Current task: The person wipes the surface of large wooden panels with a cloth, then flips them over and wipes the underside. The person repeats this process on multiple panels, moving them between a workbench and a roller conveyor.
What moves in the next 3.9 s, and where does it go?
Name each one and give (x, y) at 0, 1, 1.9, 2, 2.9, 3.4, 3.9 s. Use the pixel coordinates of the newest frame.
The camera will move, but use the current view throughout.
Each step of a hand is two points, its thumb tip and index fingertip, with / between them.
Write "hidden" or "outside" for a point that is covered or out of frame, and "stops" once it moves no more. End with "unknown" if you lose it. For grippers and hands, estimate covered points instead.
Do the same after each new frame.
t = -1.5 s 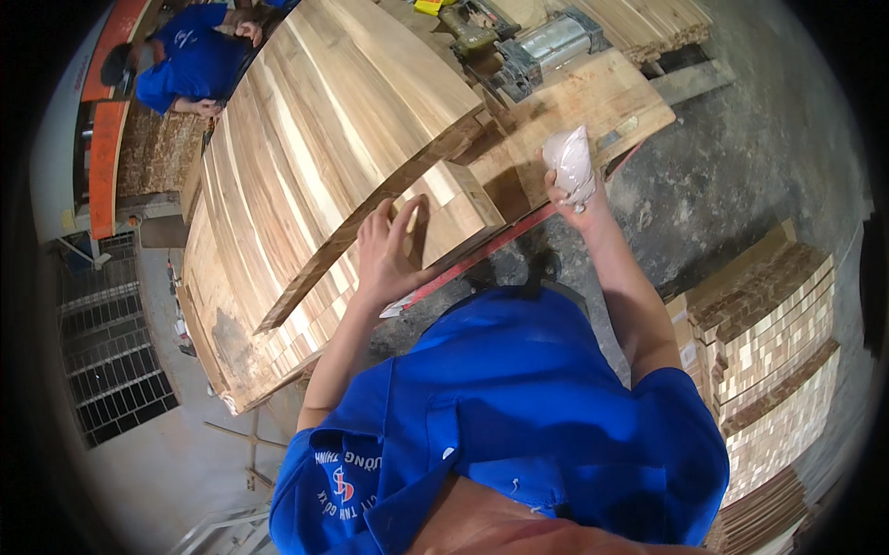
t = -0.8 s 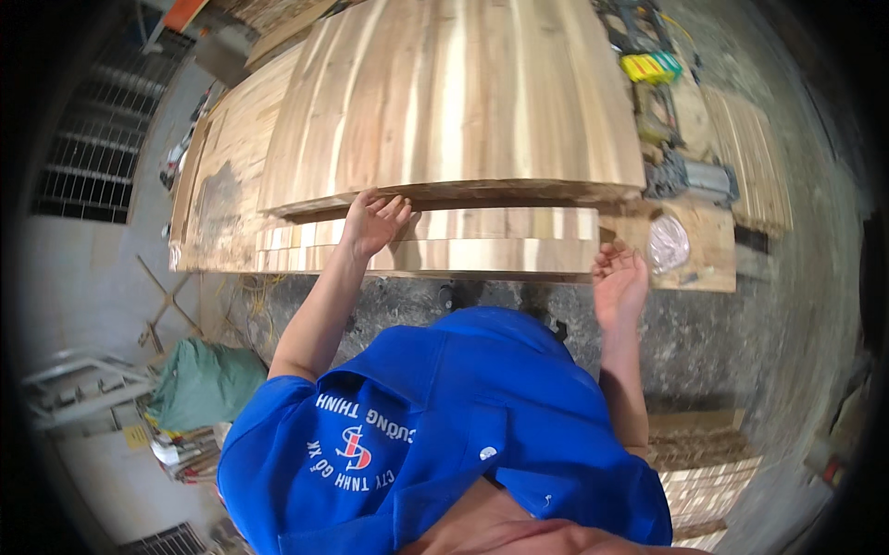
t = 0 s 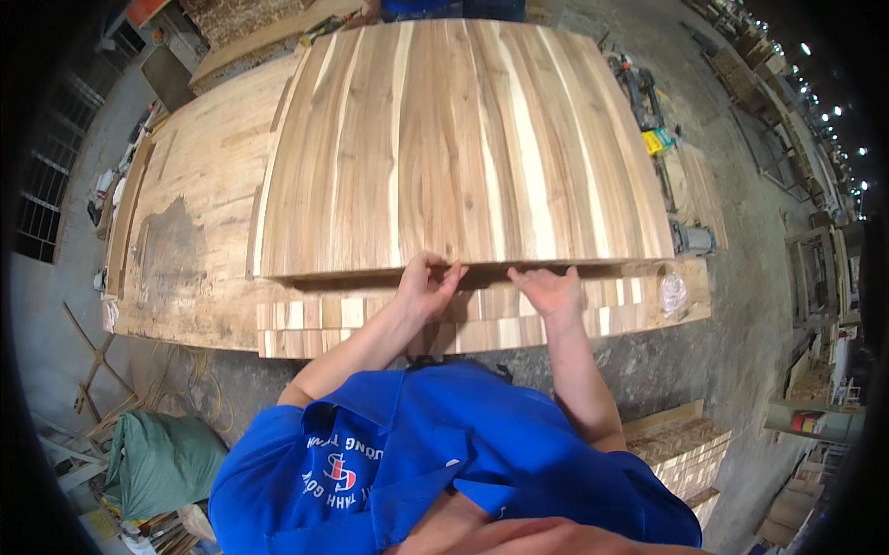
large striped wooden panel with frame: (451, 146) (444, 133) (453, 107) (440, 107) (329, 49) (220, 113) (110, 171)
left hand: (435, 255)/(440, 261) (434, 249)/(449, 249) (492, 228)/(493, 173) (492, 222)/(486, 172) (313, 161)/(281, 118) (199, 233)/(174, 199) (117, 234)/(116, 221)
right hand: (574, 264)/(531, 269) (542, 244)/(516, 228) (551, 202)/(516, 190) (550, 200)/(515, 188) (517, 119)/(468, 72) (242, 215)/(286, 111) (101, 193)/(116, 145)

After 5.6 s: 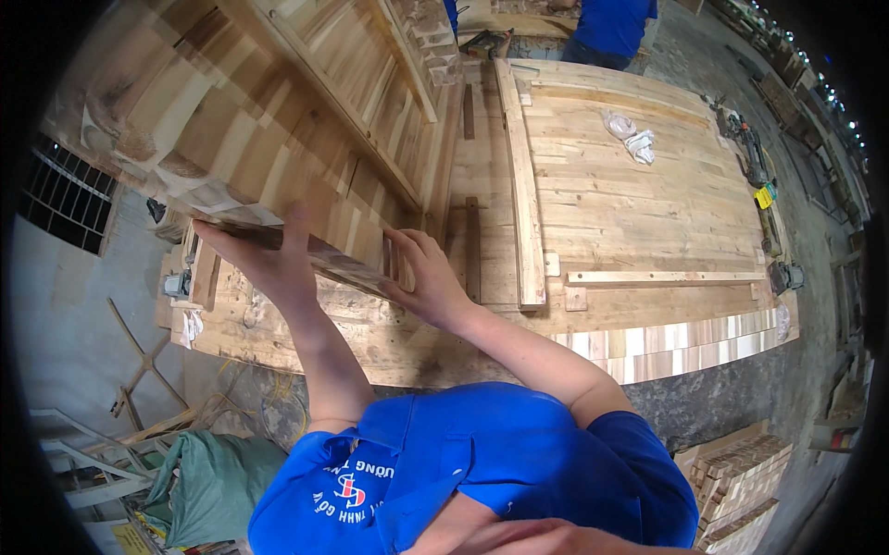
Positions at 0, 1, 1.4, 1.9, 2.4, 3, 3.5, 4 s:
pale pink plastic glue bag: (782, 322) (782, 322) (782, 322) (782, 322) (782, 322) (782, 322) (795, 308) (744, 229)
large striped wooden panel with frame: (299, 118) (322, 177) (362, 191) (379, 196) (396, 198) (423, 206) stops
left hand: (300, 199)/(199, 216) (244, 286)/(260, 286) (279, 295)/(291, 297) (386, 328)/(340, 303) (442, 308)/(413, 271) (619, 391)/(621, 345) (622, 387)/(637, 328) (631, 367)/(658, 321)
right hand: (387, 287)/(393, 230) (370, 296)/(365, 265) (407, 317)/(401, 284) (414, 311)/(409, 287) (685, 271)/(688, 261) (789, 318)/(785, 323) (806, 314)/(801, 308) (767, 205)/(734, 187)

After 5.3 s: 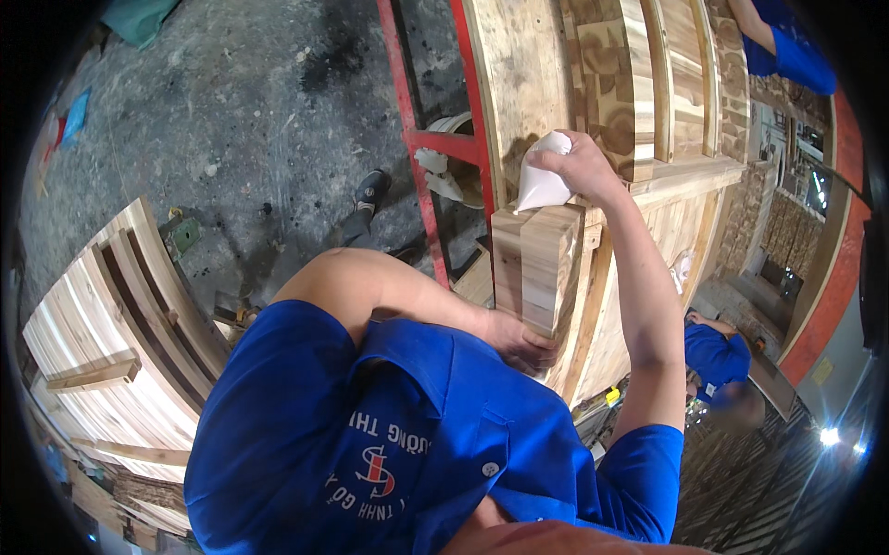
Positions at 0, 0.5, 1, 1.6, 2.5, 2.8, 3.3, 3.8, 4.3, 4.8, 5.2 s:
pale pink plastic glue bag: (545, 172) (548, 171) (561, 170) (578, 181) (615, 184) (669, 334) (566, 478) (517, 469) (527, 473) (524, 481) (519, 480)
long laminated wooden beam: (553, 284) (553, 284) (553, 284) (553, 284) (553, 284) (553, 284) (553, 284) (543, 346) (559, 354) (608, 373) (652, 375)
left hand: (519, 367)/(545, 372) (518, 367)/(546, 373) (517, 368)/(544, 374) (526, 363)/(546, 368) (526, 359)/(542, 363) (538, 346)/(565, 353) (518, 324)/(567, 327) (541, 366)/(575, 341) (553, 369)/(588, 356) (606, 386)/(634, 377) (646, 379)/(671, 378)
right hand: (532, 160)/(539, 154) (539, 159)/(543, 151) (552, 156)/(560, 147) (570, 165)/(571, 156) (621, 169)/(621, 162) (685, 323)/(671, 288) (571, 483)/(580, 469) (516, 475)/(528, 468) (526, 478)/(538, 472) (523, 486)/(534, 481) (518, 485)/(527, 481)

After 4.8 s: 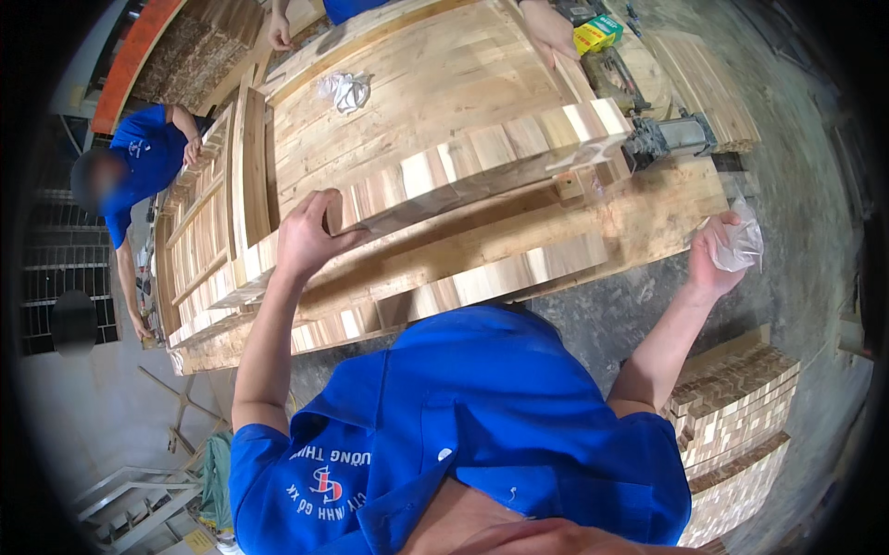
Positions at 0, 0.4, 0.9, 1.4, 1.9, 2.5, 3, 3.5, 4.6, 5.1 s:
pale pink plastic glue bag: (738, 240) (740, 247) (742, 261) (733, 240) (748, 216) (750, 224) (748, 207) (771, 220) (747, 221) (675, 195)
long laminated wooden beam: (396, 187) (377, 102) (371, 81) (299, 84) hidden hidden hidden hidden hidden hidden
long laminated wooden beam: (438, 296) (438, 296) (438, 296) (438, 296) (432, 281) (425, 292) (440, 285) (426, 235) (422, 221) (294, 266)
left hand: (362, 229)/(334, 195) (355, 139)/(323, 110) (361, 108)/(333, 78) (374, 250)/(367, 194) (396, 314)/(382, 275) (394, 311)/(385, 281) (424, 309)/(412, 274) (420, 259)/(411, 221) (399, 248)/(384, 214) (390, 266)/(376, 237)
right hand: (754, 242)/(743, 215) (755, 248)/(748, 226) (758, 261)/(750, 234) (751, 242)/(739, 221) (763, 212)/(748, 194) (767, 216)/(752, 200) (768, 194)/(756, 181) (790, 214)/(777, 193) (767, 221)/(748, 192) (702, 186)/(670, 152)

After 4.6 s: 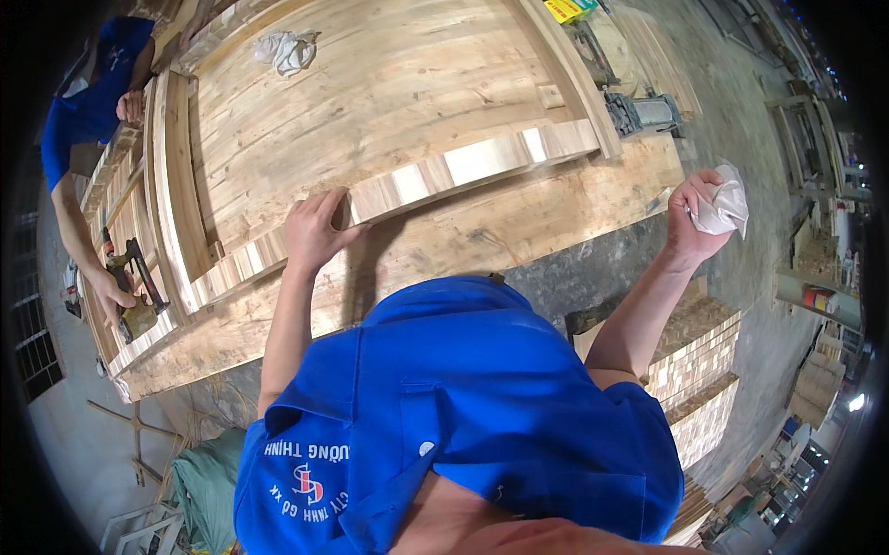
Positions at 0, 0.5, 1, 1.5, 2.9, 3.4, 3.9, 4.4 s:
pale pink plastic glue bag: (721, 203) (661, 176) (266, 181) (103, 299) (83, 325) (68, 247) (73, 210) (76, 214)
long laminated wooden beam: (382, 194) (243, 264) stops
left hand: (361, 227)/(343, 190) (354, 249)/(339, 218) (310, 394)/(309, 392) (307, 428)/(307, 428) (135, 383)/(136, 383) (144, 383)/(145, 388) (147, 389)/(146, 390) (148, 394)/(144, 391)
right hand: (738, 204)/(724, 179) (688, 171)/(660, 137) (270, 159)/(236, 149) (87, 297)/(83, 289) (73, 319)/(74, 315) (60, 247)/(65, 238) (69, 213)/(71, 204) (72, 216)/(74, 208)

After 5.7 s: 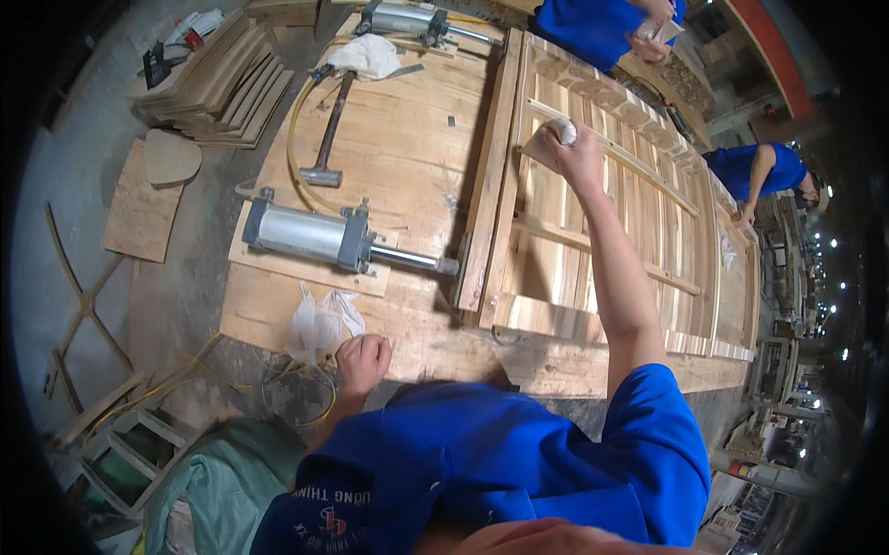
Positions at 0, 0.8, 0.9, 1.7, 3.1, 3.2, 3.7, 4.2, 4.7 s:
pale pink plastic glue bag: (550, 142) (530, 288) (529, 290) (644, 333) (715, 358) (715, 357) (694, 342) (643, 322) (563, 300)
left hand: (384, 341)/(381, 345) (381, 337)/(375, 339) (380, 337)/(375, 339) (368, 326)/(361, 331) (459, 339)/(446, 343) (457, 338)/(445, 342) (449, 339)/(439, 342) (468, 343)/(462, 344) (482, 345)/(478, 348)
right hand: (543, 130)/(559, 131) (521, 279)/(537, 273) (521, 281)/(538, 275) (650, 325)/(653, 326) (720, 352)/(720, 356) (719, 351)/(720, 355) (696, 337)/(699, 336) (642, 317)/(647, 310) (556, 300)/(566, 286)

